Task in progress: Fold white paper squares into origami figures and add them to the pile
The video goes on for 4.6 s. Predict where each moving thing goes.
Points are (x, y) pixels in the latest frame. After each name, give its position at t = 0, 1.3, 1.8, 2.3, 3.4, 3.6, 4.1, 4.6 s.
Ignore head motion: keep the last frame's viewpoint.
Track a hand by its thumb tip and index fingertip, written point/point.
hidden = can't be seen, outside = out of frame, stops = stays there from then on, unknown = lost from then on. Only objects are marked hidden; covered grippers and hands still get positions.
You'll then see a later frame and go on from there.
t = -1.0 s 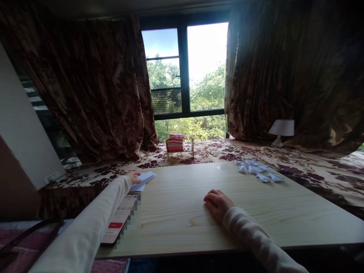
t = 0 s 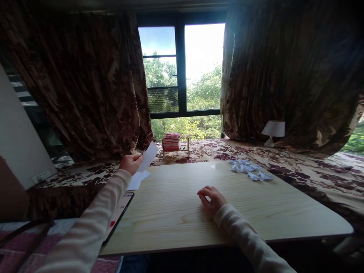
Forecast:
white paper sheet: (148, 157) (198, 201) (192, 195) (191, 193) (195, 193) (192, 187) (197, 186) (196, 188)
left hand: (144, 158)/(143, 158) (193, 189)/(195, 194) (190, 187)/(190, 188) unknown
right hand: (200, 196)/(197, 198) (203, 197)/(199, 195) (202, 199)/(193, 197) (200, 201)/(195, 198) (202, 200)/(198, 198) (200, 202)/(199, 200) (203, 193)/(206, 201) (202, 194)/(209, 205)

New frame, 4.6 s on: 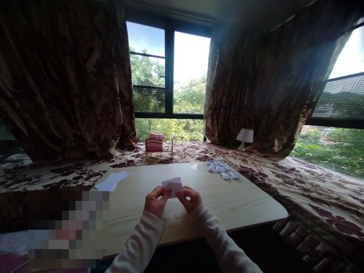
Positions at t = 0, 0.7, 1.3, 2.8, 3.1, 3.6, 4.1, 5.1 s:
white paper sheet: (173, 187) (175, 189) (175, 189) (175, 189) (175, 189) (175, 189) (178, 188) (175, 197)
left hand: (171, 191)/(171, 195) (173, 193)/(173, 199) (172, 192)/(172, 196) (172, 192)/(173, 196) (173, 192)/(173, 196) (173, 192)/(173, 196) (170, 187)/(172, 187) unknown
right hand: (178, 193)/(183, 203) (185, 186)/(184, 182) (185, 187)/(184, 183) (185, 188)/(183, 183) (185, 188)/(183, 183) (184, 189)/(182, 183) (185, 187)/(183, 187) (187, 185)/(186, 185)

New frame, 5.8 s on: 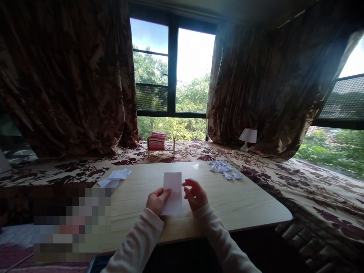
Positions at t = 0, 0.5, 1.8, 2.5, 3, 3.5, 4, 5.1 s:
white paper sheet: (172, 193) (178, 186) (178, 196) (178, 196) (178, 197) (179, 198) (177, 203) (186, 190)
left hand: (173, 190)/(172, 189) (172, 188)/(171, 185) (176, 193)/(172, 195) (176, 192)/(172, 194) (175, 192)/(171, 184) (176, 192)/(176, 192) (176, 192)/(175, 199) (181, 201)/(181, 209)
right hand: (185, 191)/(184, 184) (184, 190)/(180, 193) (184, 191)/(187, 196) (184, 191)/(187, 196) (183, 192)/(187, 195) (183, 191)/(184, 186) (179, 194)/(179, 197) (192, 183)/(189, 185)

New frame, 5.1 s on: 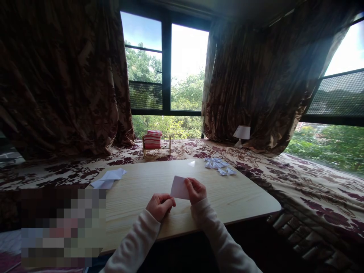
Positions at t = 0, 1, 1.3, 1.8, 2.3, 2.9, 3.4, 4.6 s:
white paper sheet: (180, 187) (174, 182) (172, 182) (169, 179) (171, 185) (173, 191) (174, 196) (174, 196)
left hand: (175, 198)/(175, 206) (171, 192)/(171, 199) (167, 190)/(169, 198) (170, 189)/(170, 194) (176, 196)/(176, 201) (174, 193)/(175, 200) (171, 194)/(174, 201) (172, 195)/(174, 203)
right hand: (186, 180)/(183, 182) (171, 193)/(171, 193) (172, 190)/(173, 194) (173, 188)/(173, 191) (180, 183)/(180, 187) (177, 192)/(176, 189) (176, 198)/(172, 194) (176, 198)/(175, 197)

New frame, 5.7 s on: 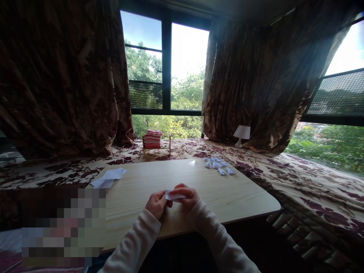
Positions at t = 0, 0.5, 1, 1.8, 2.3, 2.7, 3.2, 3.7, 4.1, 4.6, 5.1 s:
left hand: (171, 194)/(172, 205) (168, 194)/(173, 204) (167, 191)/(171, 203) (176, 195)/(177, 191) (172, 192)/(179, 197) (171, 191)/(177, 193) (172, 191)/(178, 193) (173, 191)/(178, 195) (173, 191)/(178, 194) (174, 192)/(178, 195) (177, 195)/(178, 207)
right hand: (171, 198)/(171, 194) (174, 197)/(169, 193) (176, 197)/(170, 194) (180, 184)/(178, 186) (177, 188)/(173, 186) (179, 186)/(178, 187) (179, 185)/(179, 188) (177, 187)/(177, 191) (178, 187)/(178, 192) (177, 187)/(178, 191) (176, 190)/(176, 193)

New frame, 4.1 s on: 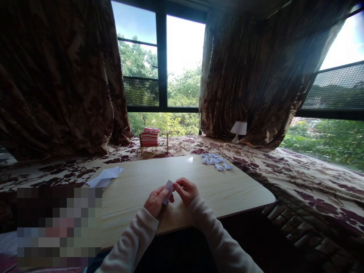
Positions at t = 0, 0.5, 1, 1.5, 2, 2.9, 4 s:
white paper sheet: (168, 190) (169, 189) (170, 192) (170, 194) (171, 197) (173, 191) (173, 193)
left hand: (170, 188)/(175, 190) (170, 189)/(175, 192) (174, 192)/(174, 204) (171, 189)/(173, 196) (173, 191)/(175, 196) (170, 188)/(170, 193) (169, 188)/(170, 194)

